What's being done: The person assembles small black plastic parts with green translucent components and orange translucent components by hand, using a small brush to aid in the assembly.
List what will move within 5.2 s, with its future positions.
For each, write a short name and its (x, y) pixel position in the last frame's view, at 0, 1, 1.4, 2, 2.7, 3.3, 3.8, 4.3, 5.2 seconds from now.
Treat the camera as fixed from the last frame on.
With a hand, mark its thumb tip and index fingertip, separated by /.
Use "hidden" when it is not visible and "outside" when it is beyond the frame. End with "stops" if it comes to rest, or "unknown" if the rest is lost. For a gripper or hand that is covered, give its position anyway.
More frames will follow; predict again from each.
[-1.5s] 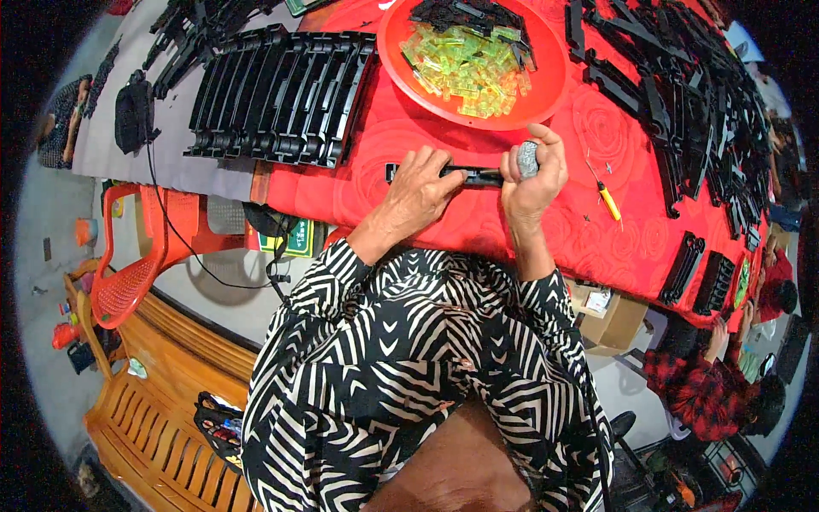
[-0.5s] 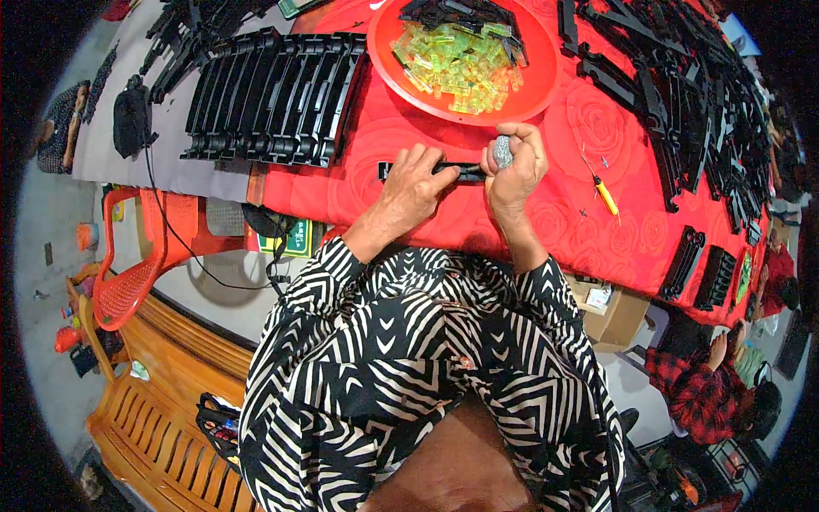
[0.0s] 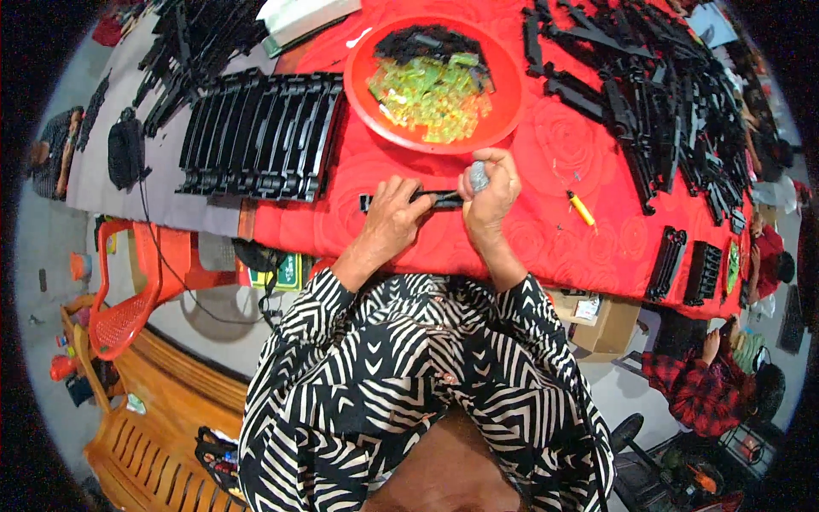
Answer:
long black plastic bar: (425, 200) (427, 196) (422, 194) (426, 201) (413, 215) (416, 202) (414, 198) (407, 204) (404, 212)
metal tool with gray wrapped handle: (477, 178) (473, 188) (479, 177) (485, 201) (438, 247) (491, 234) (499, 214) (473, 166) (450, 180)
left hand: (420, 211)/(429, 199) (419, 208)/(421, 197) (417, 209)/(413, 198) (415, 211)/(416, 203) (415, 220)/(399, 198) (412, 203)/(415, 189) (408, 198)/(409, 184) (410, 220)/(408, 204) (412, 218)/(407, 212)
right hand: (493, 161)/(479, 156) (464, 184)/(466, 172) (434, 192)/(446, 181) (444, 203)/(452, 196) (424, 247)/(437, 244) (468, 228)/(475, 231) (494, 199)/(490, 189) (490, 160)/(480, 141) (465, 172)/(453, 160)

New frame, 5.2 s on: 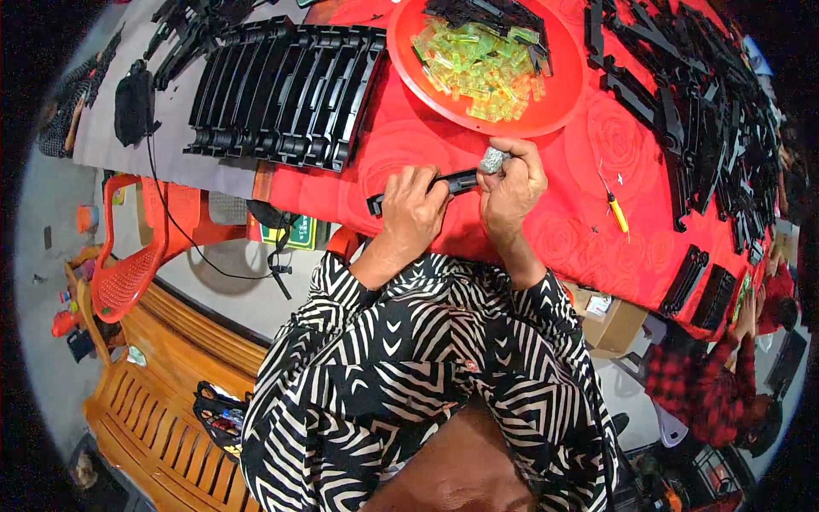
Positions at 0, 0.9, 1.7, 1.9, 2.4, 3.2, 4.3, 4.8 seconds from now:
long black plastic bar: (438, 188) (442, 183) (387, 196) (314, 132) (279, 81) (277, 81) (283, 85) (283, 85)
long black plastic bar: hidden hidden hidden hidden hidden hidden (661, 125) (590, 148)
metal tool with gray wrapped handle: (493, 163) (549, 184) (535, 199) (537, 199) (536, 203) (518, 197) hidden (620, 218)
left hand: (445, 196)/(441, 190) (443, 196)/(439, 184) (389, 219)/(378, 214) (316, 159)/(303, 163) (287, 96)/(270, 93) (276, 91)/(259, 91) (431, 196)/(421, 169) (450, 200)/(439, 164)
right hand: (509, 157)/(499, 142) (561, 180)/(561, 165) (546, 194)/(546, 181) (546, 194)/(544, 180) (546, 197)/(545, 182) (529, 197)/(527, 180) (648, 130)/(667, 145) (642, 198)/(627, 193)

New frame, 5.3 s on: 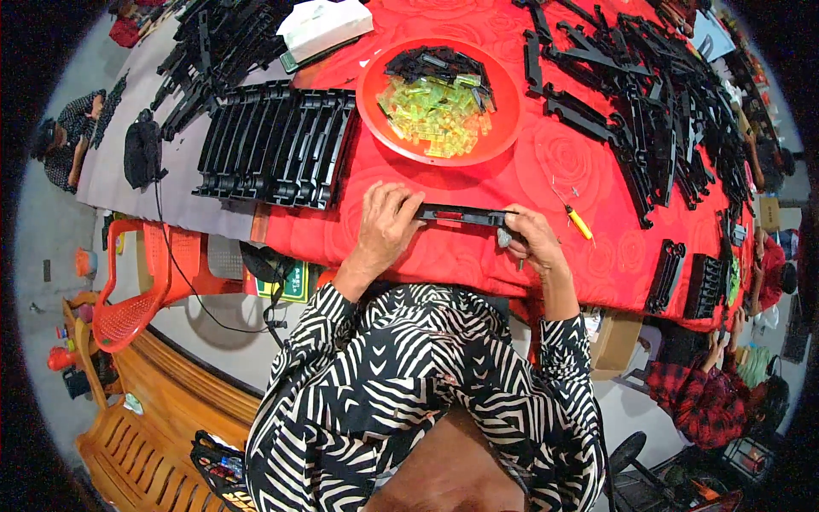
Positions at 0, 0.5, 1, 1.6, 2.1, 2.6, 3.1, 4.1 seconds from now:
long black plastic bar: (454, 214) (444, 207) (448, 209) (446, 205) (449, 207) (451, 204) (437, 199) (438, 203)
metal tool with gray wrapped handle: (507, 238) (547, 159) hidden hidden hidden hidden (452, 232) (492, 217)
small translucent yellow-green insert: hidden hidden hidden hidden hidden (478, 111) (436, 211) (456, 209)
right hand: (509, 216)/(504, 222) (555, 153)/(543, 147) (487, 103)/(492, 100) (494, 97)/(502, 90) (497, 96)/(503, 94) (483, 106)/(489, 106) (447, 226)/(455, 217) (472, 217)/(480, 214)

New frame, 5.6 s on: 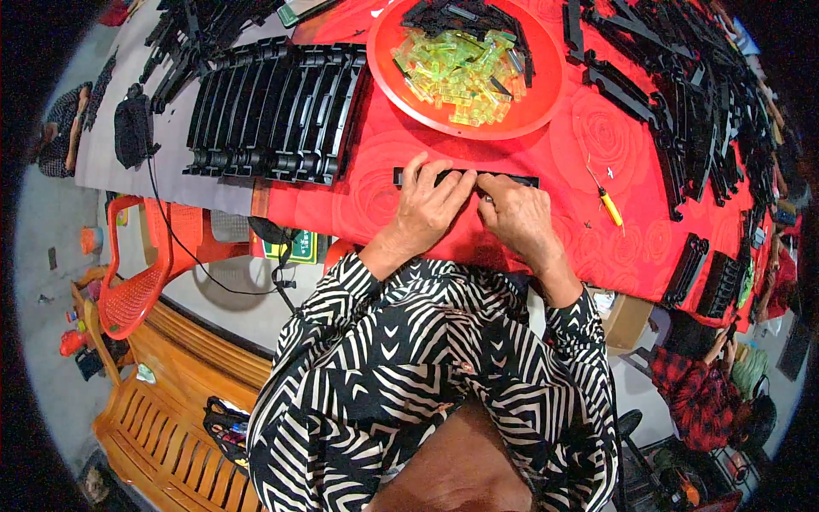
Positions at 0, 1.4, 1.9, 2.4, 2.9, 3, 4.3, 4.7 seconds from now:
metal tool with gray wrapped handle: (489, 201) (513, 213) (504, 230) (498, 232) (573, 129) (570, 98) (493, 223) (500, 223)
left hand: (459, 199)/(471, 170) (449, 207)/(439, 186) (450, 205)/(443, 198) (450, 205)/(444, 197) (458, 206)/(459, 196) (459, 205)/(460, 196) (464, 223)/(465, 214) (450, 216)/(450, 224)
right hand: (487, 197)/(482, 183) (500, 203)/(491, 197) (496, 211)/(482, 203) (494, 211)/(483, 201) (553, 117)/(553, 108) (550, 86)/(552, 81) (486, 228)/(489, 216) (478, 243)/(484, 227)

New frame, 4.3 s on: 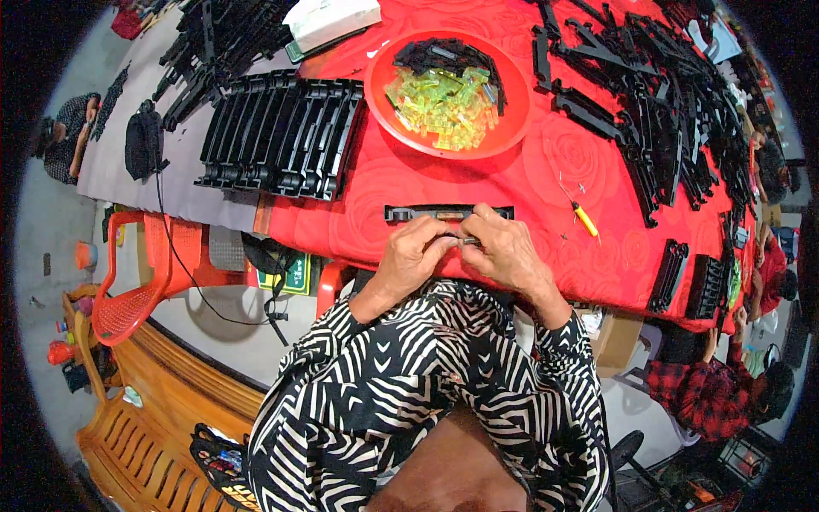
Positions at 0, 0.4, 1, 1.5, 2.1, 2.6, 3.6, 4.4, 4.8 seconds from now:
metal tool with gray wrapped handle: (476, 239) (482, 239) (497, 256) (491, 217) (482, 220) (479, 219) (479, 227) (473, 229) (470, 228)
small black plastic strip: (454, 238) (450, 247) (460, 249) (443, 218) (445, 222) hidden hidden hidden hidden
left hand: (449, 240)/(450, 231) (436, 234)/(437, 242) (447, 250)/(447, 266) (415, 228)/(412, 216) (428, 234)/(425, 220) (451, 229)/(444, 220) (451, 226)/(454, 215) stops
right hand: (469, 244)/(472, 233) (463, 258)/(467, 242) (475, 250)/(480, 249) (469, 210)/(475, 217) (468, 217)/(476, 221) (464, 214)/(477, 220) (470, 218)/(476, 215) (467, 221)/(472, 218) (466, 224)/(473, 223)

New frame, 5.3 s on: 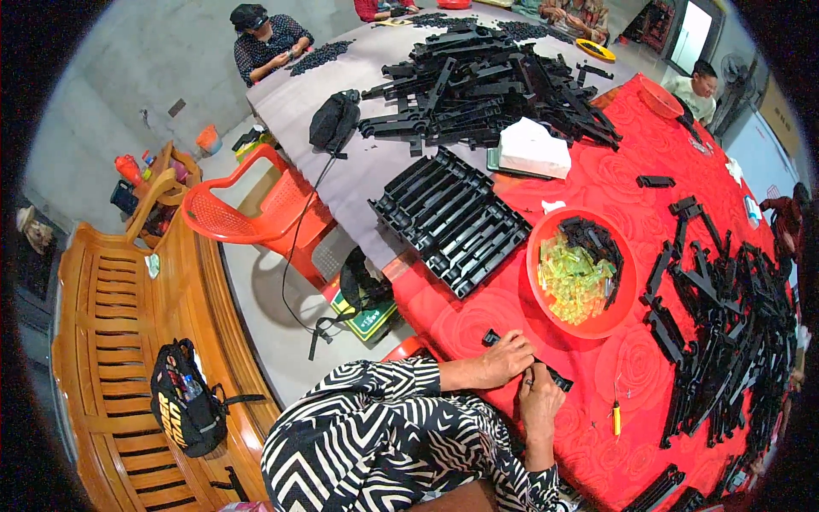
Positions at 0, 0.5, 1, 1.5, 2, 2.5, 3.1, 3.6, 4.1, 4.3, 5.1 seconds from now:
metal tool with gray wrapped handle: (529, 378) (564, 392) (569, 383) (558, 376) (553, 370) (557, 372) (554, 366) (553, 371) (568, 373) (558, 369) (558, 396)
right hand: (530, 371)/(534, 370) (578, 384)/(565, 376) (600, 379)/(575, 363) (579, 370)/(563, 356) (573, 364)/(554, 354) (576, 368)/(560, 356) (576, 358)/(555, 352) (571, 363)/(551, 355) (586, 365)/(567, 357) (578, 363)/(559, 353) (563, 390)/(570, 379)

